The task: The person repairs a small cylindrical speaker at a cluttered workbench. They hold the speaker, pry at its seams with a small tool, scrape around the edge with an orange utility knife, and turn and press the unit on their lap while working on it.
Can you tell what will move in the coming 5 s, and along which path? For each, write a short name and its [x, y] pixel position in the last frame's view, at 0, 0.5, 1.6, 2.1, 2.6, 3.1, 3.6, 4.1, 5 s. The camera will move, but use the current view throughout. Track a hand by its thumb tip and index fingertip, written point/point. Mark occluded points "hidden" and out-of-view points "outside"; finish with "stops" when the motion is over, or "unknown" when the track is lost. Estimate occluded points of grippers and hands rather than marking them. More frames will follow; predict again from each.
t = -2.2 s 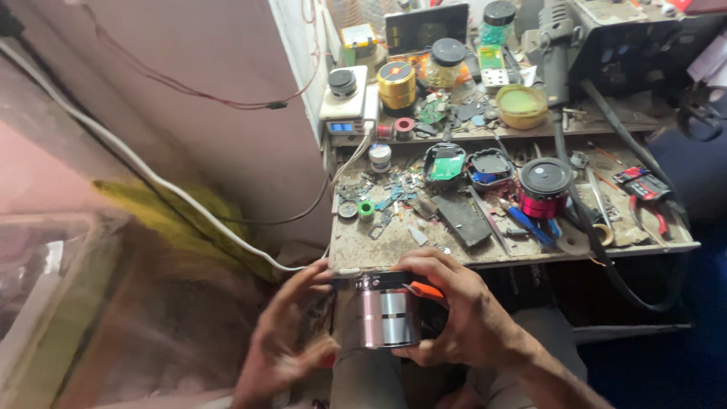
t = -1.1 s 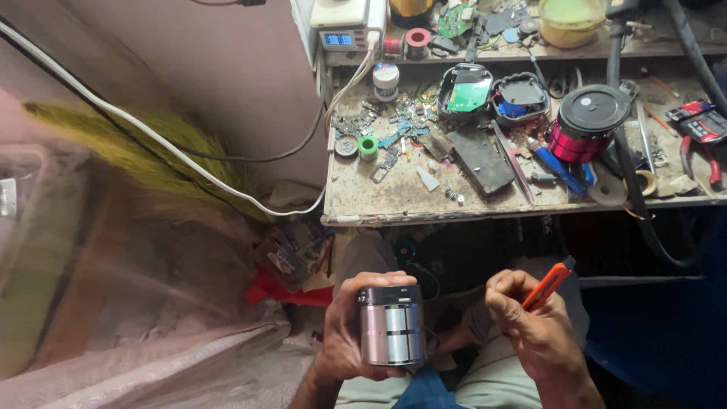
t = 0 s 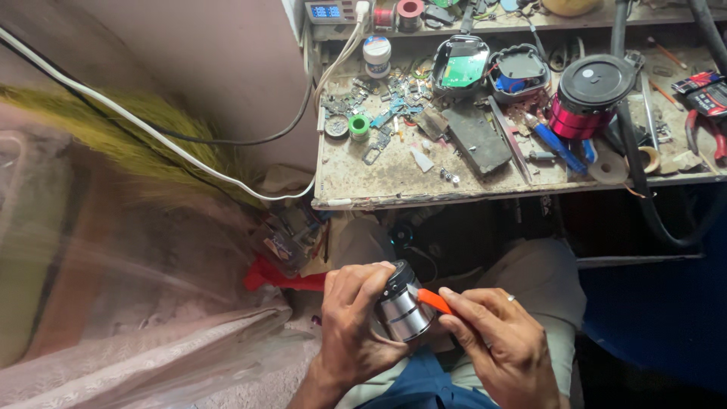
silver cylindrical speaker with black base: [401, 303] [400, 303] [399, 302] [396, 299] [394, 297] [393, 296] [392, 304] [391, 309] [387, 311]
orange utility knife: [452, 315] [449, 313] [453, 311] [441, 315] [438, 314] [434, 316] [450, 318] [442, 320] [450, 319]
left hand: [424, 324]/[392, 267] [428, 328]/[391, 269] [430, 330]/[385, 272] [431, 324]/[381, 269] [419, 319]/[377, 263] [423, 318]/[376, 265] [427, 329]/[374, 274] [425, 327]/[371, 281] [417, 327]/[368, 277]
right hand: [446, 324]/[445, 292] [445, 320]/[445, 290] [450, 318]/[445, 289] [442, 329]/[437, 301] [440, 330]/[432, 304] [439, 333]/[428, 308] [449, 330]/[443, 300] [445, 329]/[439, 298] [450, 327]/[447, 294]

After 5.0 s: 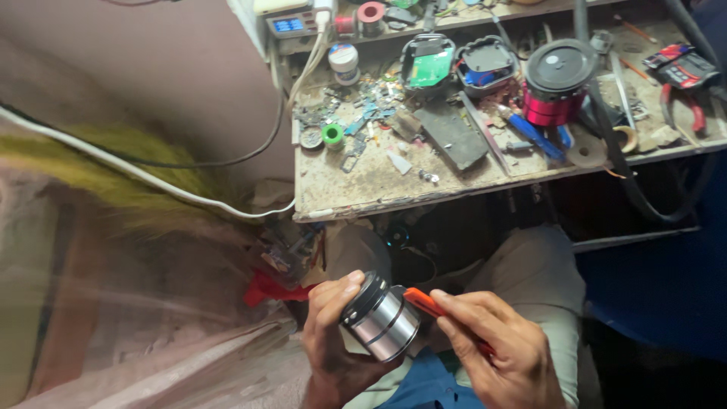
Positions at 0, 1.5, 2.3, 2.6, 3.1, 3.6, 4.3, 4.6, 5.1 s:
silver cylindrical speaker with black base: [379, 318] [387, 292] [379, 311] [383, 327] [390, 315] [389, 311] [388, 318] [378, 326] [388, 338]
orange utility knife: [445, 319] [420, 320] [445, 294] [422, 298] [437, 279] [444, 317] [438, 321] [462, 319] [435, 307]
left hand: [412, 330]/[355, 287] [413, 313]/[361, 261] [407, 346]/[360, 277] [415, 373]/[368, 286] [398, 351]/[375, 274] [417, 337]/[371, 278] [408, 341]/[366, 290] [406, 354]/[352, 290] [400, 374]/[365, 294]
right hand: [446, 327]/[439, 294] [429, 335]/[417, 313] [426, 349]/[423, 264] [409, 371]/[394, 281] [428, 348]/[412, 265] [447, 330]/[437, 295] [444, 330]/[433, 294] [439, 351]/[437, 297] [413, 378]/[401, 266]

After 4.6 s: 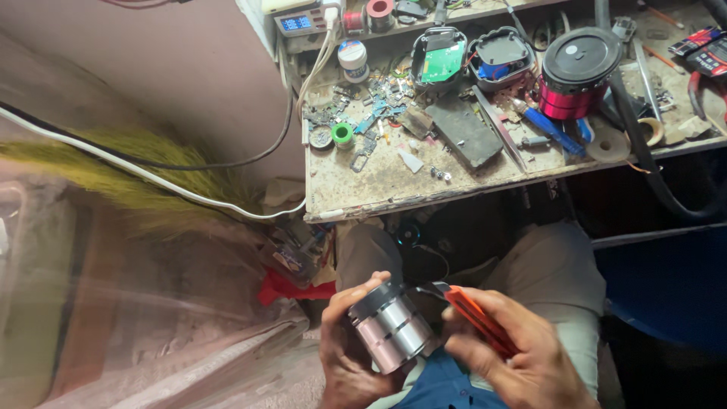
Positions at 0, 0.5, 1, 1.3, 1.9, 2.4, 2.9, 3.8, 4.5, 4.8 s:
silver cylindrical speaker with black base: [391, 327] [401, 340] [393, 310] [394, 311] [389, 309] [392, 307] [391, 302] stops
orange utility knife: [477, 319] [449, 308] [452, 311] [439, 316] [429, 328] [431, 320] [419, 333] [431, 311] [429, 315] [425, 319]
left hand: [419, 355]/[364, 291] [414, 376]/[378, 294] [422, 331]/[364, 280] [428, 329]/[363, 285] [422, 328]/[359, 285] [427, 322]/[361, 282] [427, 325]/[359, 276] stops
right hand: [454, 352]/[451, 297] [428, 380]/[413, 266] [453, 322]/[444, 282] [447, 332]/[436, 298] [442, 342]/[427, 307] [442, 336]/[427, 304] [429, 348]/[414, 316] [437, 324]/[426, 292] [434, 330]/[422, 298] [432, 330]/[420, 302]

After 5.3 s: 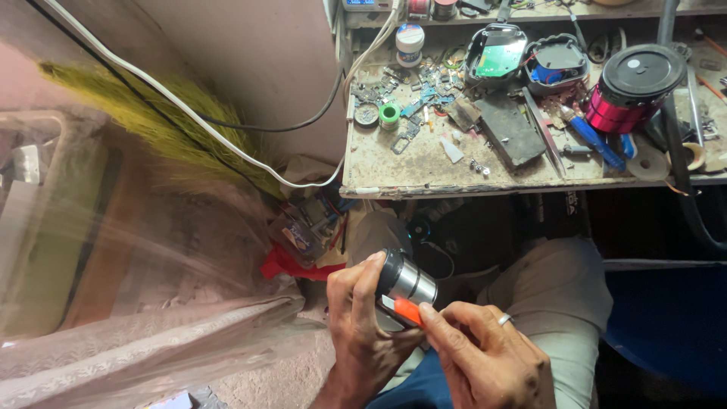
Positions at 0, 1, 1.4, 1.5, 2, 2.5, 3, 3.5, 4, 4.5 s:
silver cylindrical speaker with black base: [406, 289] [401, 312] [400, 309] [400, 308] [405, 305] [405, 300] [407, 292] [406, 290] [396, 289] [343, 307]
orange utility knife: [428, 324] [470, 315] [450, 322] [455, 317] [439, 330] [441, 325] [425, 332] [424, 335] [522, 293] [516, 294]
left hand: [438, 314]/[378, 255] [416, 339]/[377, 271] [418, 338]/[372, 274] [418, 337]/[374, 276] [417, 328]/[379, 276] [425, 327]/[380, 267] [439, 324]/[381, 262] [436, 319]/[381, 262] [412, 317]/[370, 257] [326, 354]/[338, 254]
right hand: [437, 334]/[427, 303] [474, 344]/[480, 308] [460, 344]/[462, 315] [463, 342]/[464, 315] [459, 355]/[450, 331] [454, 348]/[447, 326] [450, 356]/[438, 333] [444, 349]/[437, 329] [529, 324]/[534, 282] [515, 308]/[509, 274]

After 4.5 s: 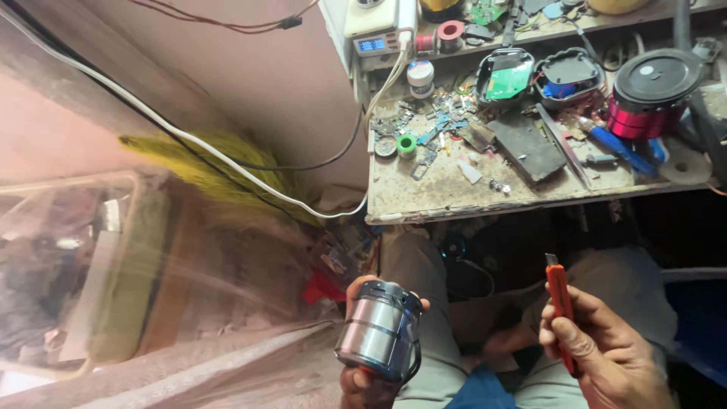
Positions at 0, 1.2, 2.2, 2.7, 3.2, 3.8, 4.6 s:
silver cylindrical speaker with black base: [379, 332] [470, 341] [420, 195] [433, 189] [435, 192] [487, 285] [489, 327]
orange utility knife: [562, 312] [630, 208] [603, 155] stops
left hand: [365, 378]/[372, 279] [446, 370]/[452, 306] [433, 228]/[404, 159] [442, 227]/[424, 151] [447, 233]/[424, 154] [479, 312]/[508, 290] [490, 351]/[521, 359]
right hand: [565, 327]/[555, 291] [631, 232]/[639, 206] [536, 295]/[533, 278] [493, 328]/[498, 308] [488, 328]/[502, 300] [533, 326]/[481, 262] [514, 318]/[489, 281]

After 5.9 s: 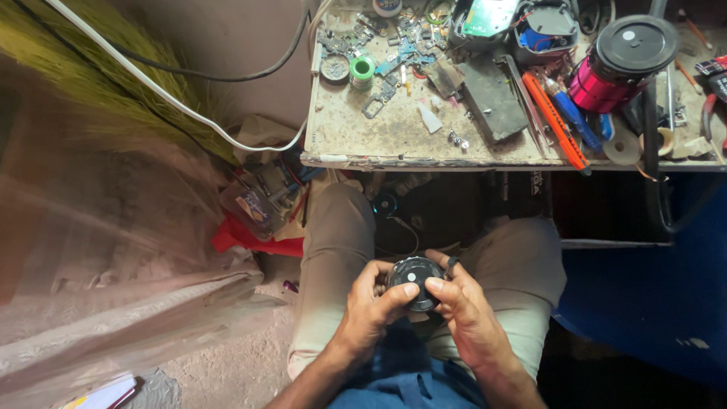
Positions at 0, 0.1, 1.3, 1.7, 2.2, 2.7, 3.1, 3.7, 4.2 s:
silver cylindrical speaker with black base: [416, 285] [412, 285] [399, 295] [398, 307] [401, 324] [408, 331] [407, 324] [409, 330] [412, 337]
left hand: [408, 286]/[404, 272] [404, 284]/[403, 271] [392, 322]/[398, 262] [394, 347]/[397, 277] [406, 361]/[401, 287] [418, 374]/[410, 287] [419, 362]/[405, 291] [422, 358]/[400, 295] [426, 370]/[406, 302]
right hand: [437, 282]/[424, 259] [438, 283]/[422, 261] [414, 327]/[451, 249] [412, 352]/[446, 260] [422, 370]/[441, 266] [431, 374]/[446, 268] [421, 375]/[441, 281] [398, 379]/[425, 310] [401, 383]/[425, 322]

